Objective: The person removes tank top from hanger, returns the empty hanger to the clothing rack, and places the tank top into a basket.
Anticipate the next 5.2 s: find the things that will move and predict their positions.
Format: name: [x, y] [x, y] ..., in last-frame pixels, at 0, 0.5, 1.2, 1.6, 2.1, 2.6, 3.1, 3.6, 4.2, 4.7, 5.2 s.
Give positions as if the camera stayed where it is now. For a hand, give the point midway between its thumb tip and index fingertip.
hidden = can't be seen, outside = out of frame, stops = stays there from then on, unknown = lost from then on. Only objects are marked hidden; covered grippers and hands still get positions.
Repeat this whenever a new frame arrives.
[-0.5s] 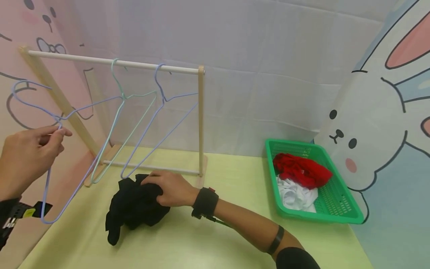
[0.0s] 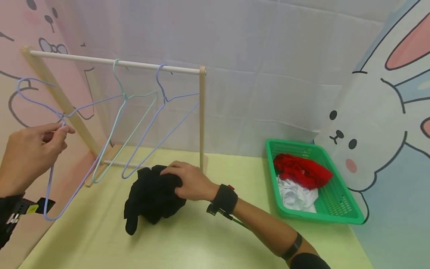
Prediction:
black tank top: [153, 196] [170, 187] [182, 184] [190, 184] [198, 182] [205, 181] [213, 179] [222, 177] [235, 172] [247, 168] [261, 164]
blue wire hanger: [74, 142] [73, 140] [77, 139] [80, 135] [81, 134] [82, 131] [87, 128] [87, 125] [89, 124] [91, 121] [93, 115]
left hand: [67, 130] [66, 127] [70, 126] [72, 122] [73, 121] [72, 117] [78, 115] [76, 112] [78, 111] [81, 107] [83, 103]
right hand: [169, 180] [185, 173] [198, 172] [206, 173] [216, 172] [222, 171] [231, 170] [239, 168] [252, 164] [265, 161] [280, 158]

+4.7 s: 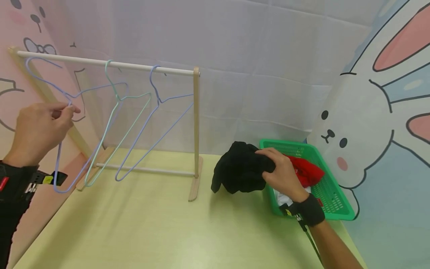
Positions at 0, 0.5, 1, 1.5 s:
black tank top: [242, 168] [256, 164] [270, 159] [287, 158]
blue wire hanger: [82, 123] [84, 118] [84, 112] [88, 109]
left hand: [71, 109] [73, 104] [74, 98] [78, 95]
right hand: [260, 161] [275, 158] [290, 154] [308, 153]

